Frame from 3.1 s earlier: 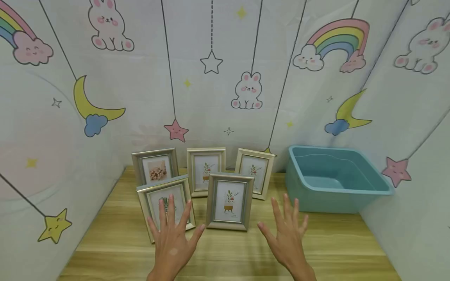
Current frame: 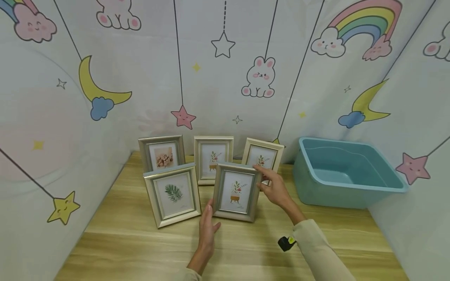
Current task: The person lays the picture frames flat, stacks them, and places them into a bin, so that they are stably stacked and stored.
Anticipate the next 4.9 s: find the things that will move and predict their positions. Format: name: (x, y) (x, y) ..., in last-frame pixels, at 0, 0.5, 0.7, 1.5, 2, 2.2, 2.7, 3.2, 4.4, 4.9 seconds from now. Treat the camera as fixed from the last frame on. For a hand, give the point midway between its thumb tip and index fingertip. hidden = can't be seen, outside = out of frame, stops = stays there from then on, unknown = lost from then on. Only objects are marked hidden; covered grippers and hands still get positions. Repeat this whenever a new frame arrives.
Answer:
silver picture frame with potted plant print: (236, 193) (242, 193) (243, 191) (243, 192) (240, 195) (239, 197) (241, 202) (243, 204) (247, 208) (250, 213)
left hand: (208, 201) (207, 201) (205, 201) (215, 206) (212, 203) (211, 202) (212, 204) (212, 204) (217, 195) (218, 195)
right hand: (251, 174) (260, 178) (265, 178) (268, 184) (269, 185) (266, 185) (262, 188) (261, 193) (264, 205) (264, 211)

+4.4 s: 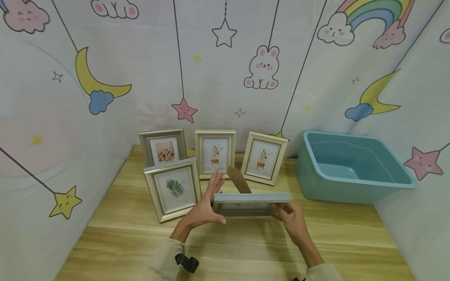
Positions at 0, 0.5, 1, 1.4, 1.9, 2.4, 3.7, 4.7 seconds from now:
left hand: (218, 191) (219, 192) (223, 199) (223, 202) (219, 203) (218, 199) (211, 190) (212, 185)

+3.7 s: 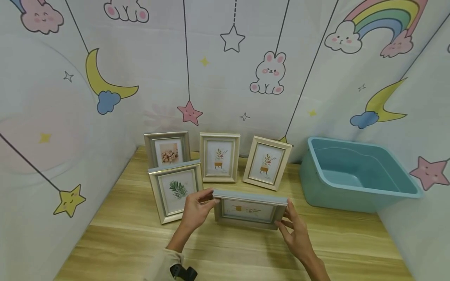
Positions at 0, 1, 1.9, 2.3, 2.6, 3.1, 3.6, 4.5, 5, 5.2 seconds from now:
silver picture frame with potted plant print: (249, 209) (249, 212) (249, 215) (248, 223) (246, 226) (244, 226) (244, 221) (243, 222) stops
left hand: (214, 193) (215, 188) (216, 193) (215, 207) (215, 212) (214, 214) (216, 210) (213, 213) (200, 210) (184, 208)
right hand: (278, 210) (276, 211) (275, 213) (273, 218) (271, 221) (267, 222) (267, 219) (266, 221) (266, 200) (258, 192)

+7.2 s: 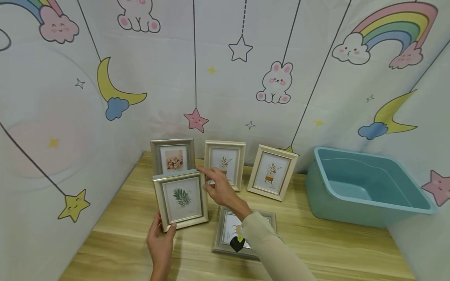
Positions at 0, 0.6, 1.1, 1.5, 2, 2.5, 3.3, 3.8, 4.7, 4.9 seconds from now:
pale gold picture frame with green leaf print: (181, 199) (182, 200) (187, 196) (191, 189) (198, 189) (204, 193) (210, 199) (218, 204) (228, 206) (231, 209)
left hand: (165, 214) (164, 215) (159, 215) (164, 209) (170, 208) (172, 205) (176, 203) (183, 205) (193, 202) (201, 199)
right hand: (197, 176) (198, 177) (208, 177) (217, 174) (225, 178) (233, 185) (237, 190) (238, 191) (247, 202) (250, 207)

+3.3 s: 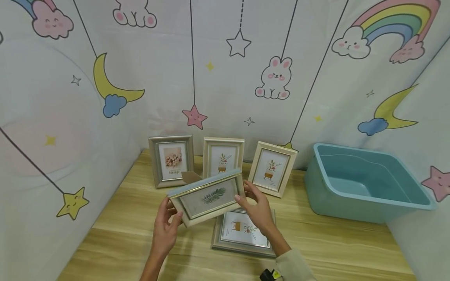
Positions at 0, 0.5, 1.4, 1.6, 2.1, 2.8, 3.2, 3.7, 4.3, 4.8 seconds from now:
pale gold picture frame with green leaf print: (209, 197) (217, 201) (227, 203) (230, 206) (237, 213) (240, 216) (241, 217) (242, 212) (238, 213) (233, 213)
left hand: (174, 201) (182, 202) (192, 199) (200, 196) (202, 195) (210, 203) (209, 206) (205, 208) (201, 208) (198, 205)
right hand: (236, 187) (237, 188) (246, 199) (249, 204) (254, 212) (259, 210) (262, 209) (263, 209) (263, 210) (266, 216)

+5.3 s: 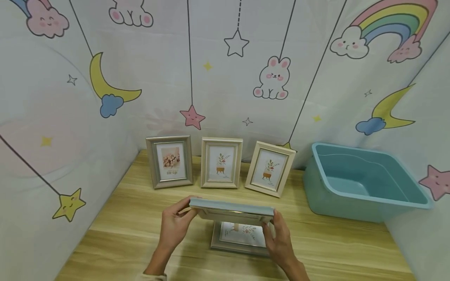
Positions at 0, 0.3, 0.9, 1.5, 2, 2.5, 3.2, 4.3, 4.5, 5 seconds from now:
pale gold picture frame with green leaf print: (232, 212) (233, 210) (233, 212) (233, 215) (235, 220) (239, 226) (245, 222) stops
left hand: (197, 201) (196, 198) (198, 189) (199, 191) (201, 204) (207, 211) (215, 209) stops
right hand: (262, 214) (262, 211) (261, 214) (260, 213) (263, 218) (266, 223) (269, 222) (269, 225) (269, 226) (271, 222)

